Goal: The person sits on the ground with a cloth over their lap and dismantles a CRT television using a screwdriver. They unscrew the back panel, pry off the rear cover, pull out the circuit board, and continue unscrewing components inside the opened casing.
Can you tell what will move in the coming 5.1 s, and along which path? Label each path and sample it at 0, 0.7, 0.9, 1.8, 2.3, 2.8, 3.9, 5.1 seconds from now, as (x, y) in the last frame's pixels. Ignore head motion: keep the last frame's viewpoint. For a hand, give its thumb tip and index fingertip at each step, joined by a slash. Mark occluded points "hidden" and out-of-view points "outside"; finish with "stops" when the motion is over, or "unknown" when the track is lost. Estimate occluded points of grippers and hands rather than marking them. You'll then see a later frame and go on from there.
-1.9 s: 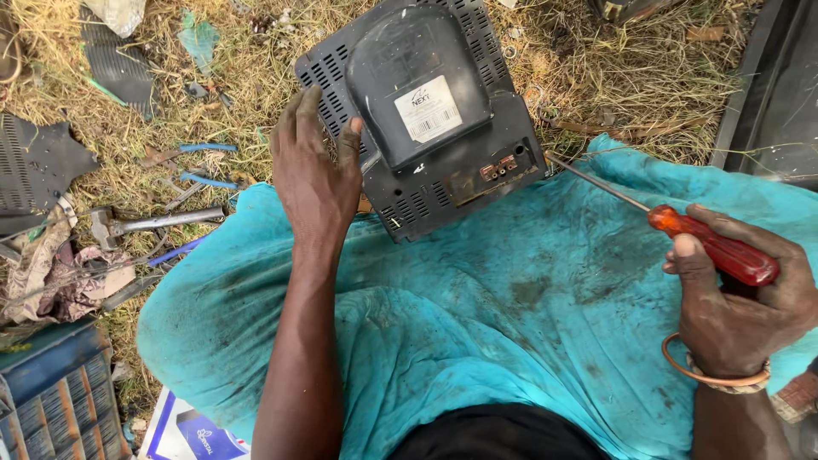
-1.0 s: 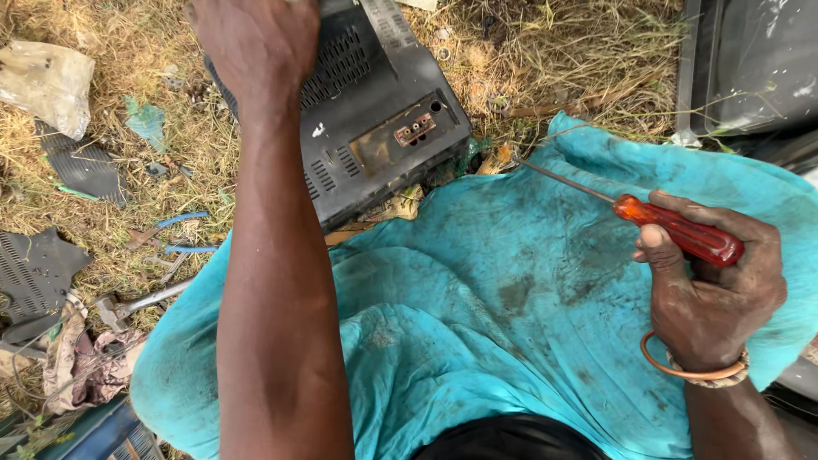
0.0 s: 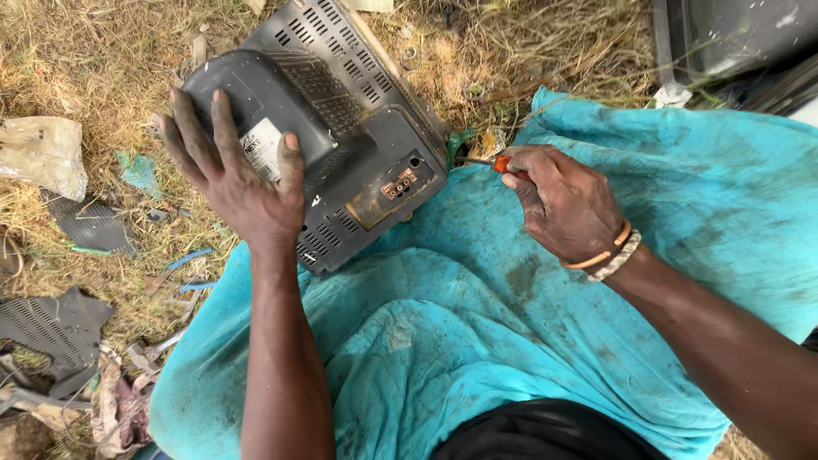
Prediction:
small black CRT television: (320, 134) (333, 135) (334, 133) (341, 143) (329, 140) (309, 148) (336, 149) (340, 144)
red-handled screwdriver: (501, 164) (497, 165) (496, 166) (493, 174) (498, 166) (523, 171) (476, 178) (480, 163)
left hand: (289, 132)/(216, 90) (299, 135)/(229, 97) (300, 136)/(233, 99) (314, 144)/(250, 108) (328, 86)/(242, 60) (376, 64)/(295, 36) (305, 90)/(219, 69) (278, 88)/(202, 69)
right hand: (506, 176)/(511, 163) (500, 183)/(507, 170) (502, 183)/(506, 171) (502, 198)/(502, 185) (509, 185)/(523, 186) (549, 190)/(545, 170) (496, 186)/(488, 176) (506, 176)/(494, 163)

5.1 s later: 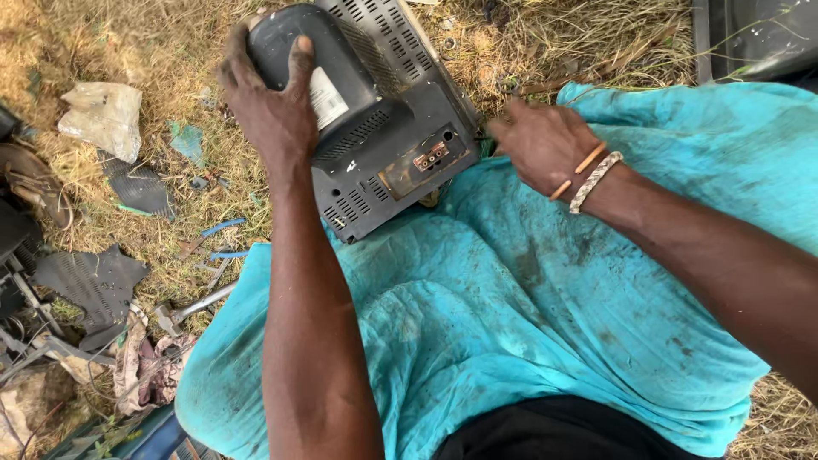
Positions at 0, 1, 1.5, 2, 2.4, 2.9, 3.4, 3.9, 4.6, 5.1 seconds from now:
small black CRT television: (362, 109) (355, 93) (353, 91) (354, 87) (357, 85) (352, 85) (341, 108) (329, 134) (351, 123) (404, 87)
red-handled screwdriver: (496, 135) (480, 113) (484, 103) (504, 76) (496, 132) (487, 129) (511, 80) (429, 102) (344, 73) (446, 139)
left hand: (308, 47)/(240, 27) (251, 1)/outside outside outside outside outside unknown
right hand: (521, 149)/(510, 136) (465, 130)/(474, 116) (473, 124)/(477, 109) (491, 97)/(488, 86) (476, 133)/(484, 137) (465, 135)/(470, 135) (487, 79)/(489, 85) (400, 145)/(410, 134) (344, 85)/(347, 60) (427, 163)/(434, 125)

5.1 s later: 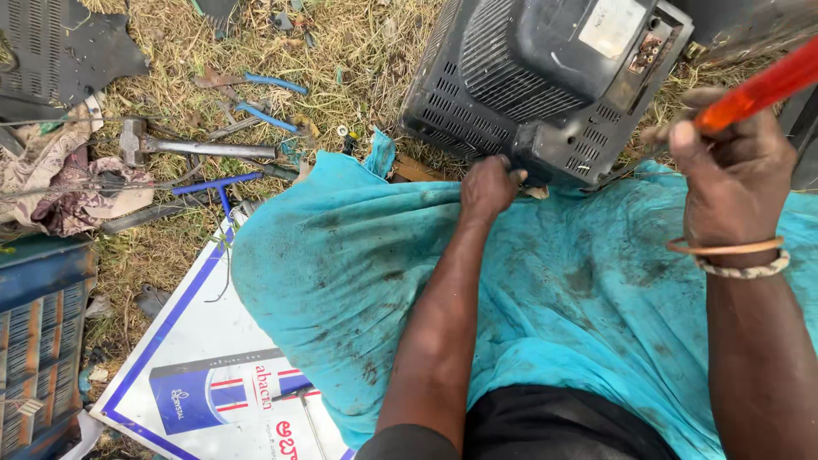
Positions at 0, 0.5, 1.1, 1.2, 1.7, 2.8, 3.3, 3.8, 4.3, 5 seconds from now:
small black CRT television: (543, 77) (537, 73) (543, 82) (546, 81) (544, 83) (559, 73) (553, 86) (538, 83) (524, 79) (531, 81)
red-handled screwdriver: (709, 121) (640, 197) (622, 192) (624, 193) (635, 196) (595, 215) (574, 239) (552, 230) (599, 198) (601, 196)
left hand: (526, 174)/(507, 168) (531, 94)/(476, 57) (564, 95)/(534, 25) (564, 95)/(535, 27) (560, 100)/(534, 31) (589, 52)/(568, 2) (623, 4)/(598, 5) unknown
right hand: (675, 132)/(692, 106) (628, 201)/(648, 190) (604, 191)/(620, 183) (604, 193)/(619, 186) (636, 189)/(651, 184) (599, 228)/(602, 223) (572, 241)/(568, 243) (559, 253)/(559, 242) (596, 208)/(603, 200) (603, 217)/(607, 201)

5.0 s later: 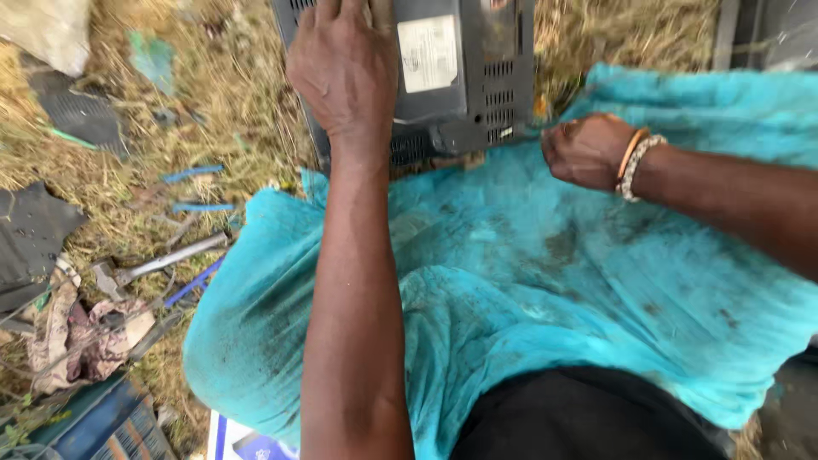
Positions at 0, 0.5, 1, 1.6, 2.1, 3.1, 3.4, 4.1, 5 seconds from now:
small black CRT television: (412, 57) (408, 49) (404, 48) (403, 42) (405, 44) stops
red-handled screwdriver: (547, 135) (529, 142) (548, 131) (546, 144) (545, 139) (542, 134) (551, 135) (559, 140) (592, 118)
left hand: outside outside outside outside outside (479, 140)/(478, 137) (478, 133)/(491, 129) (483, 130)/(488, 135) outside
right hand: (557, 157)/(556, 137) (532, 154)/(539, 141) (551, 145)/(553, 124) (553, 160)/(552, 141) (549, 150)/(551, 135) (553, 156)/(548, 128) (560, 147)/(559, 129) (572, 158)/(568, 146) (577, 135)/(574, 137)

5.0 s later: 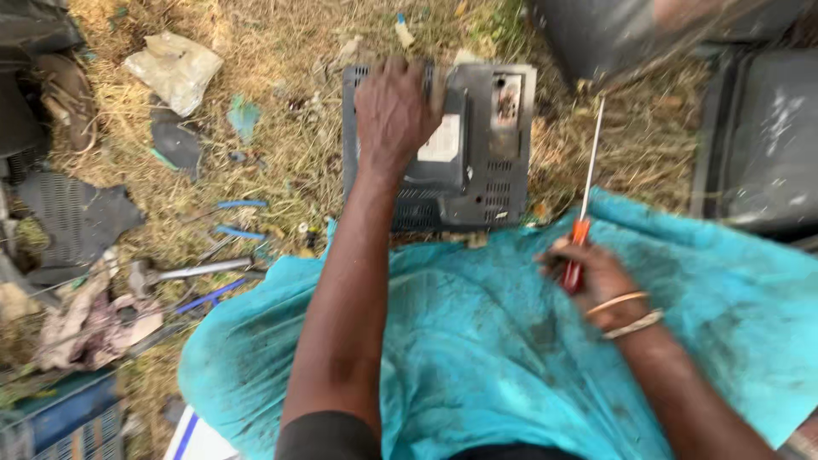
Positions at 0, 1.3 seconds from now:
red-handled screwdriver: (582, 227) (611, 196)
right hand: (567, 239)/(566, 240) (610, 205)/(609, 187)

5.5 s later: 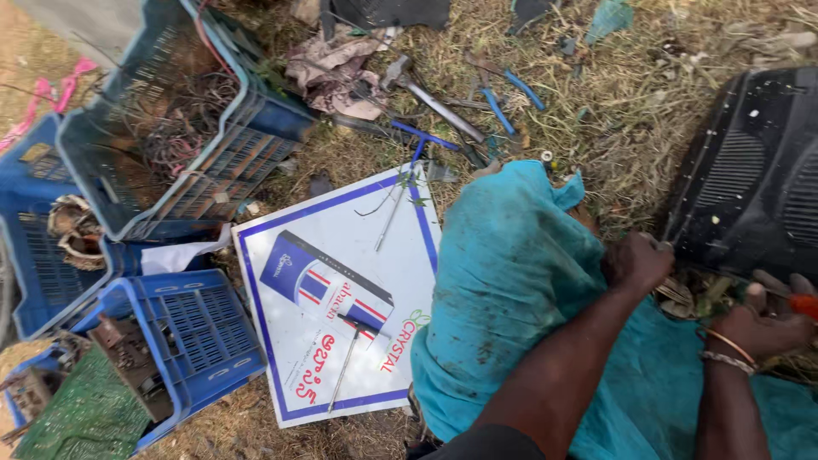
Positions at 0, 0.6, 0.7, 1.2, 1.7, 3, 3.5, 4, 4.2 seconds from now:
red-handled screwdriver: hidden (802, 316) (806, 320) (794, 310) (815, 331) outside outside outside outside
left hand: (674, 241)/(659, 261) (643, 256)/(633, 257) (642, 258)/(631, 259) (635, 263)/(620, 259) (644, 273)/(630, 269) (650, 279)/(636, 277) (639, 280)/(629, 278) (648, 295)/(637, 293) (654, 282)/(635, 284)

